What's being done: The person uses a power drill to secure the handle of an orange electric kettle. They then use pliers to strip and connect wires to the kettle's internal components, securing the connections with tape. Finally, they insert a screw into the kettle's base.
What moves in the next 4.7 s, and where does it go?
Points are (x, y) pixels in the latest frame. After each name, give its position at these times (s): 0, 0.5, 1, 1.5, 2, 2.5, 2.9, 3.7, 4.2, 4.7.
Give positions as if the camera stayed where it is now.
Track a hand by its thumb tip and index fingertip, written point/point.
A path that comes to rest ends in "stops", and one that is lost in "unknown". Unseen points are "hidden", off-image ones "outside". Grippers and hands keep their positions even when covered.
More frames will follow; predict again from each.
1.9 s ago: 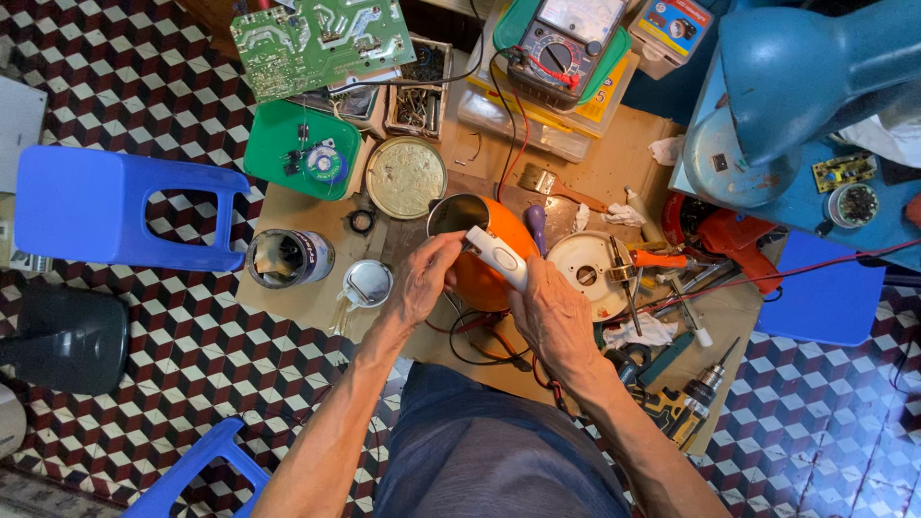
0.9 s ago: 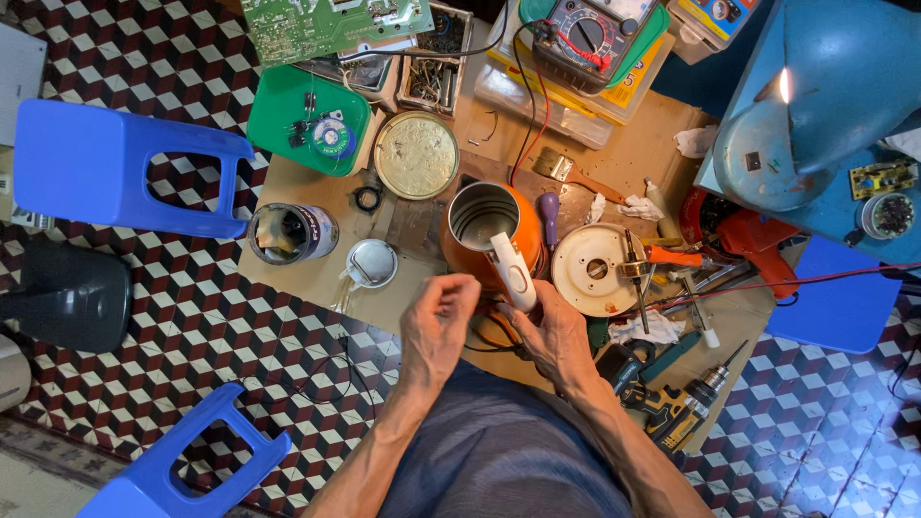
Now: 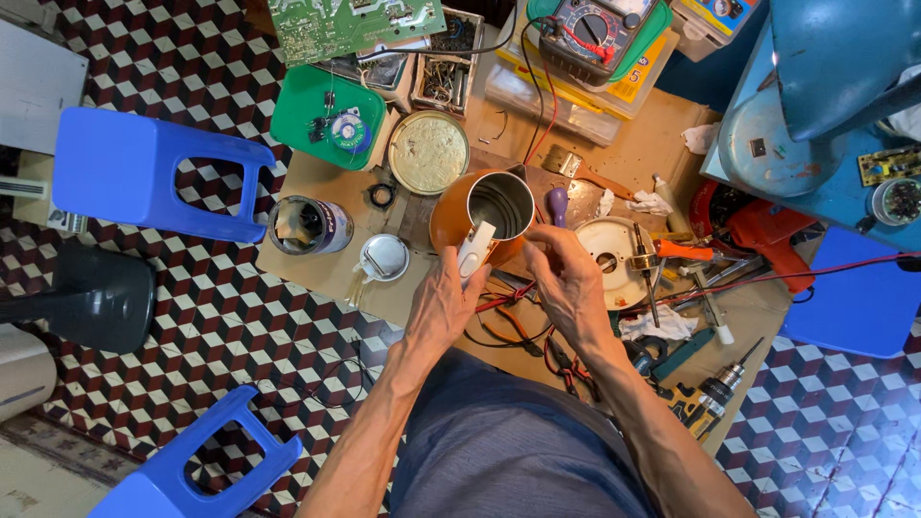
left hand: (483, 270)/(459, 263) (482, 264)/(458, 237) (481, 264)/(458, 229) (477, 263)/(456, 221) (477, 258)/(458, 232) stops
right hand: (530, 251)/(530, 232) (491, 235)/(487, 226) (491, 223)/(485, 225) (498, 218)/(489, 225) (531, 224)/(526, 219) (502, 247)/(501, 240) (491, 251)/(492, 238) (506, 236)/(501, 242) (505, 241)/(500, 228) (506, 240)/(499, 232)

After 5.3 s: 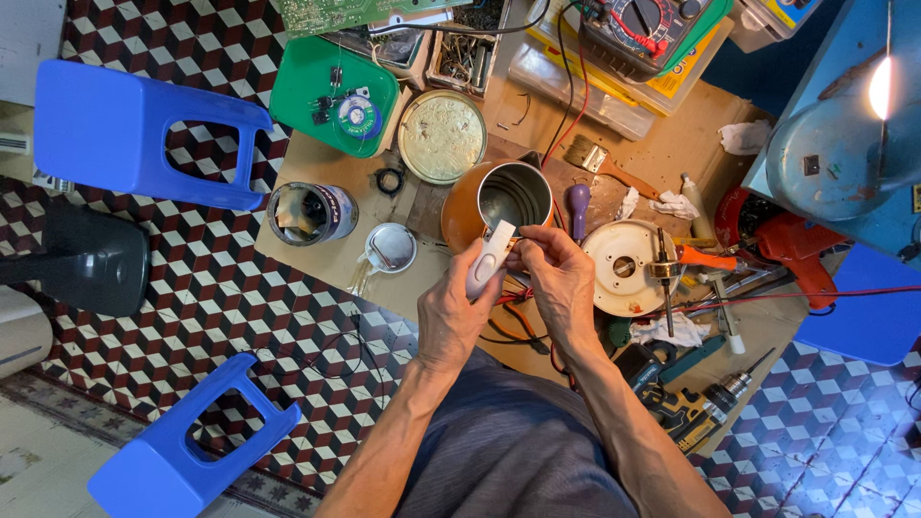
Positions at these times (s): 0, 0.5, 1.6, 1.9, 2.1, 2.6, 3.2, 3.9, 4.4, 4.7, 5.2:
orange electric kettle with white handle: (494, 211) (497, 199) (490, 192) (492, 189) (483, 188) (477, 185) (471, 185) (453, 189) (452, 205) (436, 221) (386, 223)
left hand: (500, 276)/(479, 243) (463, 252)/(456, 216) (467, 243)/(457, 206) (470, 241)/(458, 207) (469, 237)/(454, 204) (467, 243)/(454, 203) (467, 256)/(451, 213) (421, 277)/(433, 248) (451, 307)/(448, 276) (450, 321)/(451, 299) (427, 290)/(424, 273)
right hand: (527, 242)/(520, 233) (522, 252)/(515, 240) (530, 236)/(522, 231) (512, 236)/(505, 216) (517, 235)/(506, 224) (536, 246)/(544, 239) (488, 233)/(469, 234) (472, 212)/(465, 233) (481, 221)/(475, 246) (444, 223)/(451, 257) (495, 242)/(483, 249)

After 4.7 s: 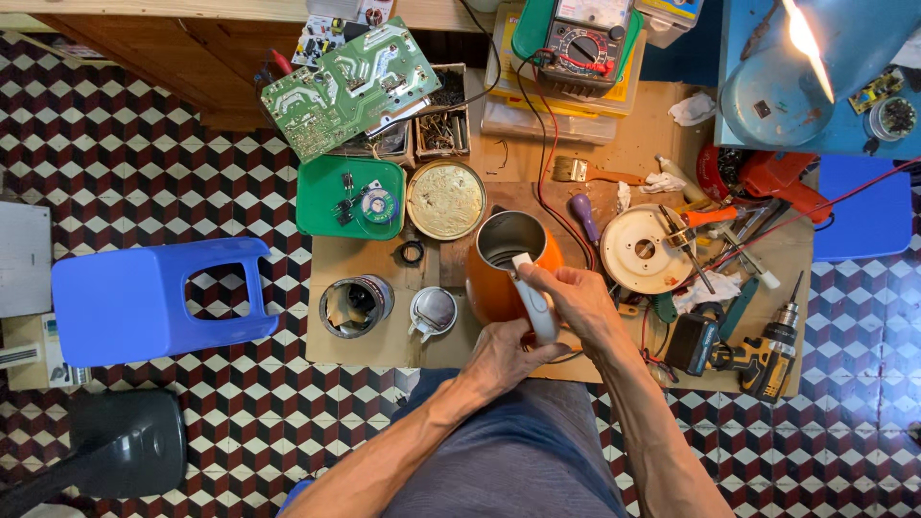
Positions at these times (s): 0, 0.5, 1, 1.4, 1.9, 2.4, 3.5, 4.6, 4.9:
orange electric kettle with white handle: (514, 270) (467, 289) (459, 323) (457, 331) (453, 322) (450, 322) (440, 322) (504, 281) (585, 262)
round gold tin lid: (445, 200) (445, 200) (444, 206) (474, 238) (498, 249) (501, 247) (502, 234) stops
left hand: (561, 348)/(549, 331) (535, 328)/(520, 317) (528, 345)/(512, 333) (518, 347)/(500, 336) (511, 338)/(494, 324) (507, 341)/(493, 329) (503, 342)/(491, 332) (516, 288)/(508, 277) (551, 254)/(543, 246)
right hand: (528, 269)/(535, 296) (560, 271)/(548, 282) (499, 242)/(481, 222) (517, 278)/(506, 259) (516, 268)/(511, 255) (503, 263)/(492, 239) (496, 236)/(494, 230) (624, 261)/(616, 255) (687, 276)/(677, 269)

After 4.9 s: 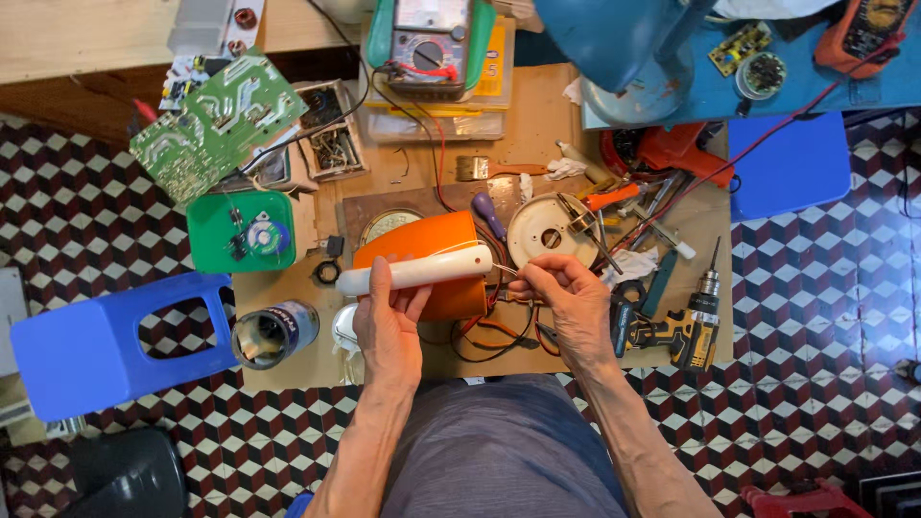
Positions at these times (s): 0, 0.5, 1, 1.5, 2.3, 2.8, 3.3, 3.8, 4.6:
orange electric kettle with white handle: (423, 269) (452, 239) (439, 247) (438, 256) (434, 260) stops
left hand: (375, 268)/(388, 256) (427, 252)/(433, 238) (420, 254)/(435, 247) (428, 269)/(429, 256) (415, 271)/(415, 260) (397, 267)/(400, 262) (404, 265)/(401, 261) (394, 264)/(403, 268) (410, 265)/(406, 258)
right hand: (533, 271)/(528, 264) (529, 248)/(526, 241) (511, 258)/(505, 251) (512, 267)/(504, 264) (511, 269)/(502, 267) (508, 267)/(499, 265) (508, 254)/(499, 255) stops

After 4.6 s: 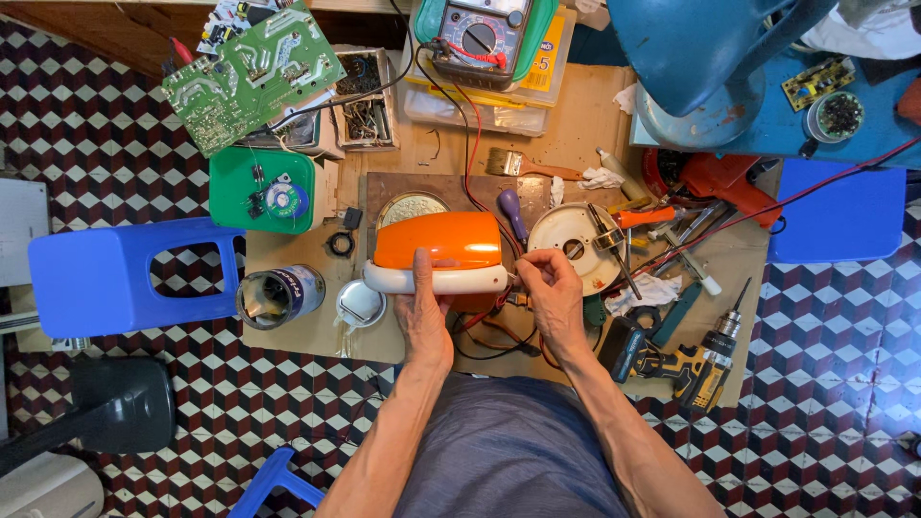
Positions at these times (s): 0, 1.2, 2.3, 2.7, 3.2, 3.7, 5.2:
orange electric kettle with white handle: (437, 256) (441, 256) (425, 260) (430, 257) (420, 245) (430, 246) (450, 270)
left hand: (418, 260)/(418, 251) (436, 250)/(459, 247) (472, 280)/(482, 277) (488, 289)/(492, 277) (493, 293)/(487, 282) (383, 267)/(397, 259) (398, 289)/(411, 285)
right hand: (519, 264)/(519, 260) (491, 288)/(494, 260) (494, 309)/(495, 279) (499, 311)/(497, 279) (507, 304)/(506, 290) (556, 279)/(553, 271) (502, 282)/(509, 263)

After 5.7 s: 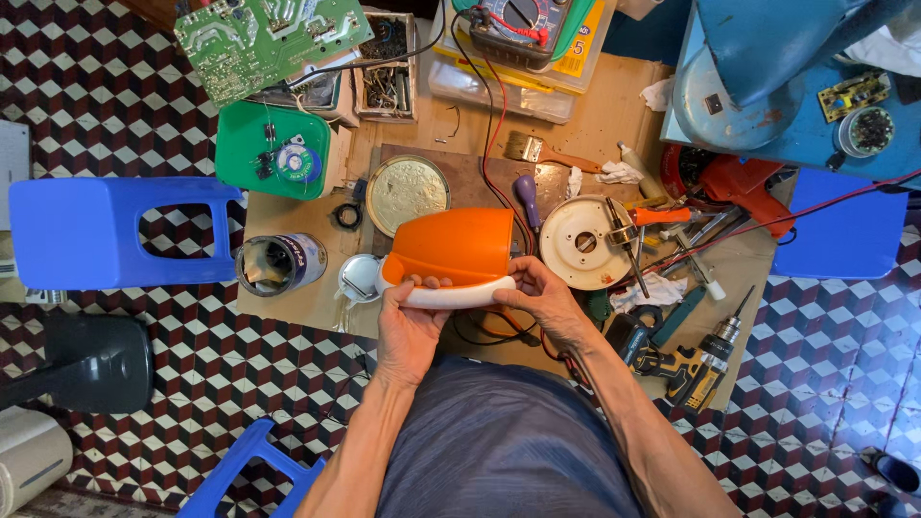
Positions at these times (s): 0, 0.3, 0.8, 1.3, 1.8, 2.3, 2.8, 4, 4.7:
orange electric kettle with white handle: (450, 258) (448, 254) (462, 247) (470, 246) (464, 245) (458, 249) (461, 248) (479, 264) (449, 267)
left hand: (406, 282)/(416, 281) (442, 281)/(443, 272) (468, 251)/(464, 241) (473, 253)/(464, 239) (488, 257)/(470, 235) (480, 259)/(460, 237) (469, 257)/(443, 232) (453, 253)/(443, 240) (471, 300)/(462, 281)
right hand: (500, 294)/(504, 272) (504, 286)/(504, 266) (539, 255)/(523, 243) (535, 262)/(526, 245) (533, 260)/(521, 244) (521, 265)/(515, 250) (514, 263)/(509, 247) (686, 346)/(666, 352) (668, 342)/(650, 353)

